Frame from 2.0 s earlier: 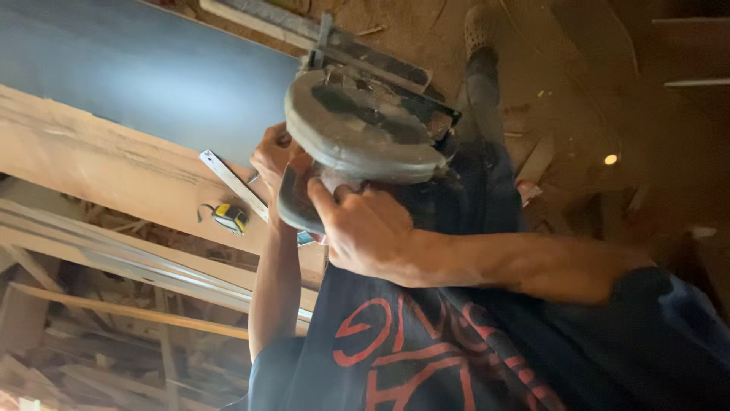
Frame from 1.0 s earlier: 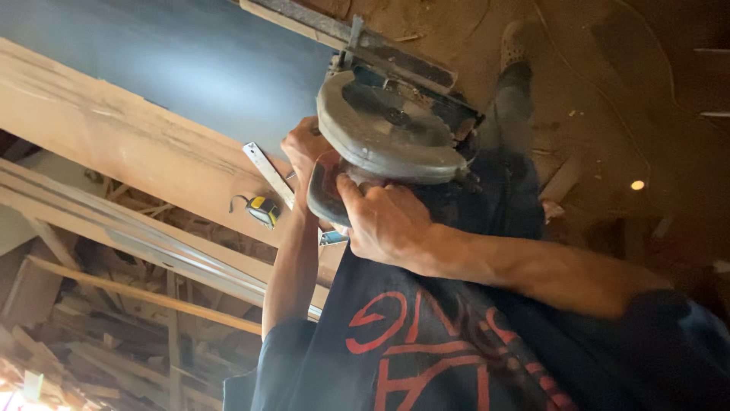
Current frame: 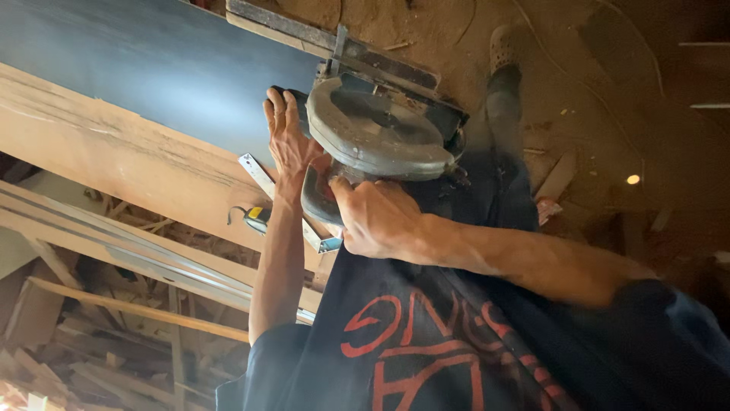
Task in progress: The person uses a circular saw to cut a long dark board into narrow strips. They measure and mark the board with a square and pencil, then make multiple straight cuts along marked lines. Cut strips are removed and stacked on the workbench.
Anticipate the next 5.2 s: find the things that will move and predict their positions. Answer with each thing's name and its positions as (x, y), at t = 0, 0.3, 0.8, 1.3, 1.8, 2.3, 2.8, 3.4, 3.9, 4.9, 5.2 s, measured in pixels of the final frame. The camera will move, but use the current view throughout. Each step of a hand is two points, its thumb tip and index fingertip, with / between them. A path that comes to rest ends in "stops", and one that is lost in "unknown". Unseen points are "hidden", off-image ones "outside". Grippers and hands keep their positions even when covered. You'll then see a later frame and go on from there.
red and grey circular saw: (376, 139) (373, 137) (371, 139) (370, 139) (366, 137) (359, 133) (338, 143) (316, 142) (273, 131) (204, 87) (204, 85)
left hand: (327, 120)/(286, 92) (323, 119)/(287, 94) (321, 117)/(287, 93) (322, 114)/(288, 91) (318, 113)/(287, 93) (314, 111)/(287, 92) (274, 112)/(258, 87) (259, 97)/(224, 62) (232, 91)/(211, 55) (197, 77)/(190, 58) (178, 72)/(173, 52)
right hand: (349, 223)/(344, 188) (348, 222)/(343, 188) (344, 220)/(340, 188) (344, 219)/(340, 189) (338, 218)/(337, 191) (330, 217)/(330, 189) (323, 216)/(321, 186) (299, 205)/(299, 184) (275, 189)/(267, 164) (216, 171)/(218, 147) (216, 156)/(222, 136)

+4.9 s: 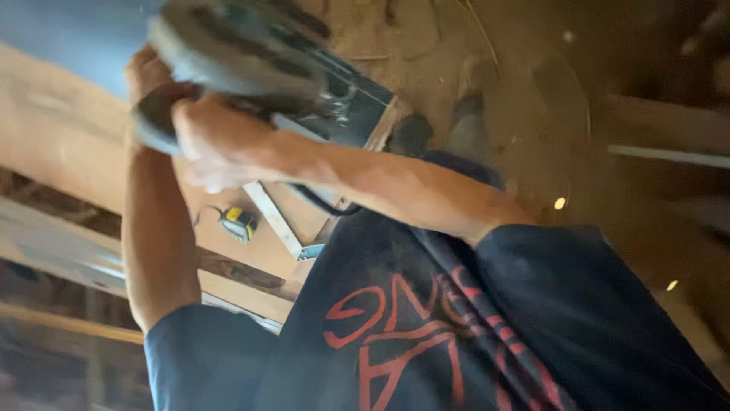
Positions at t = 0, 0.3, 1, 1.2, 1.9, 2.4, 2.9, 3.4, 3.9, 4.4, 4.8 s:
red and grey circular saw: (228, 74) (226, 74) (196, 73) (203, 81) (193, 70) (188, 70) (183, 70) (184, 73) (179, 73) (176, 67) (180, 50)
left hand: (184, 58)/(177, 35) (176, 51)/(172, 27) (103, 97)/(112, 92) (189, 176)/(205, 173) (353, 120)/(326, 110) (353, 139)/(332, 126) (74, 82)/(54, 92) (79, 53)/(76, 82) (95, 79)/(64, 70) (125, 75)/(73, 74) (130, 76)/(99, 69)
right hand: (228, 166)/(235, 140) (230, 150)/(243, 129) (164, 131)/(168, 121) (171, 130)/(174, 125) (164, 129)/(171, 125) (142, 120)/(137, 101) (140, 131)/(124, 95) (137, 130)/(126, 100) (135, 133)/(132, 107) (136, 131)/(127, 98) (132, 123)/(133, 98)

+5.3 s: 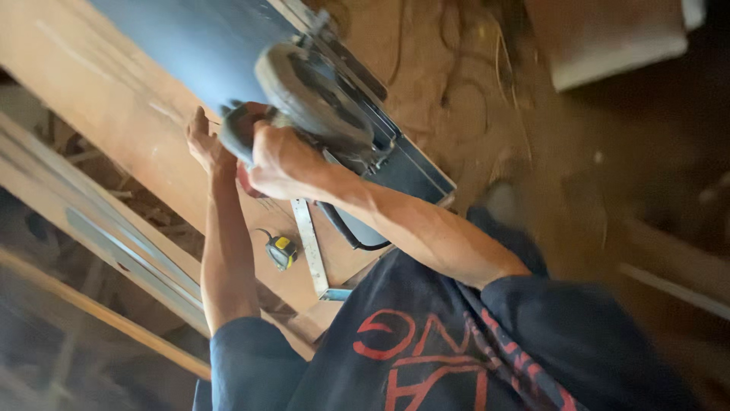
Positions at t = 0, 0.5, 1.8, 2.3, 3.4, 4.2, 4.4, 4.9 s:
red and grey circular saw: (302, 114) (297, 115) (313, 125) stops
left hand: (226, 118)/(199, 108) (367, 229)/(365, 221) (409, 174)/(368, 181) (416, 160)/(367, 174) (413, 160)/(365, 172) (411, 167)/(370, 176) (387, 214)/(374, 216) (241, 269)/(234, 271)
right hand: (261, 170)/(268, 151) (265, 167)/(267, 159) (285, 65)/(282, 65) outside outside outside outside outside

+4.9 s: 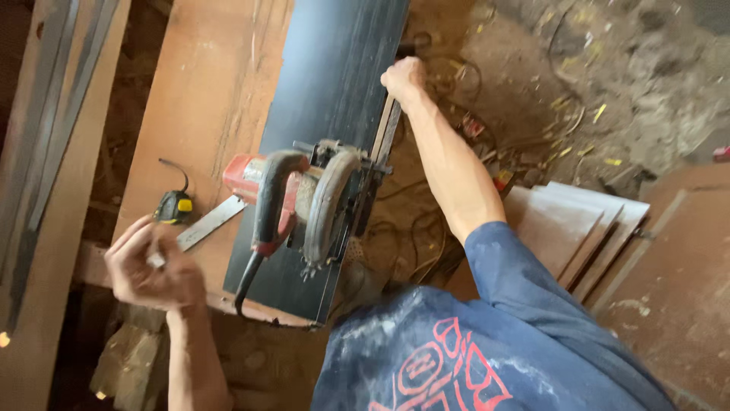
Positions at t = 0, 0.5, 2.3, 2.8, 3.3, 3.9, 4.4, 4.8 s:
red and grey circular saw: (302, 194) (302, 194) (302, 194) (302, 194) (302, 194) (302, 194) (305, 186) (308, 173)
left hand: (158, 228)/(154, 226) (371, 80)/(369, 69) unknown
right hand: (388, 79)/(390, 80) (392, 80)/(395, 79) (406, 24)/(407, 21) (403, 19)/(408, 19) (416, 35)/(419, 41) (285, 279)/(292, 254) (242, 219)/(283, 190) (261, 171)/(264, 175)

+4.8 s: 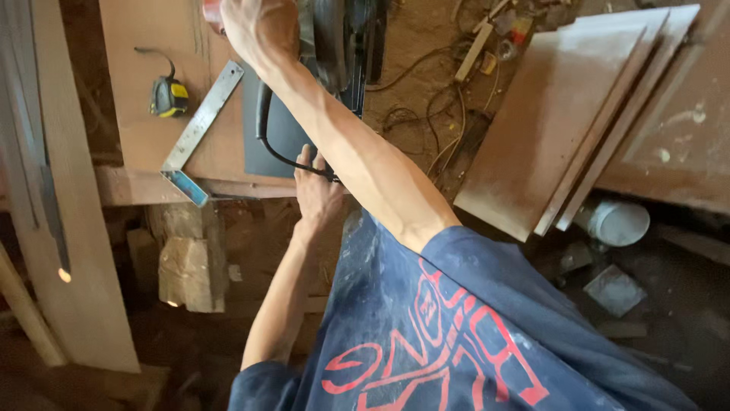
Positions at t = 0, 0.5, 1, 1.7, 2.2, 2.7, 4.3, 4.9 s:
red and grey circular saw: (306, 23) (310, 31) (311, 31) outside outside outside hidden outside
left hand: (345, 167)/(327, 146) (347, 174)/(328, 141) (349, 171)/(329, 138) (350, 168)/(328, 135) (385, 196)/(399, 176) (372, 157)/(358, 118) (371, 99)/(359, 66) (349, 96)/(345, 59)
right hand: (249, 1)/(254, 8) outside (258, 11)/(266, 13) outside unknown

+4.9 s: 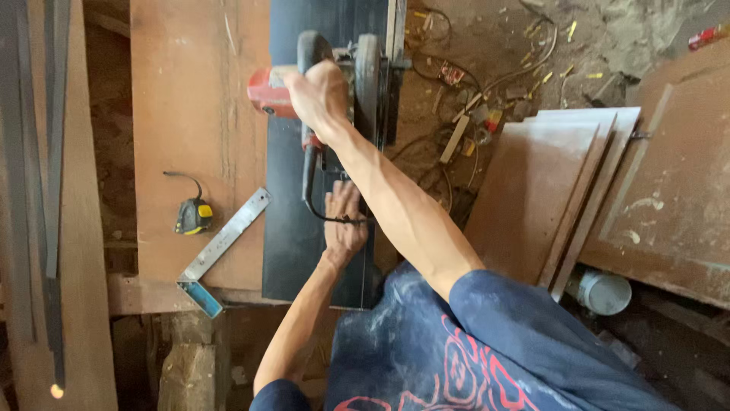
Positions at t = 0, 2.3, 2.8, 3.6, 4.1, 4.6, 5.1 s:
red and grey circular saw: (336, 91) hidden hidden (480, 12) (491, 185) (440, 171) (404, 145)
left hand: (361, 212)/(358, 183) (384, 159)/(377, 123) (384, 158)/(376, 123) (385, 160)/(376, 121) (464, 170)/(464, 162) (418, 170)/(419, 185) (400, 193)/(403, 206)

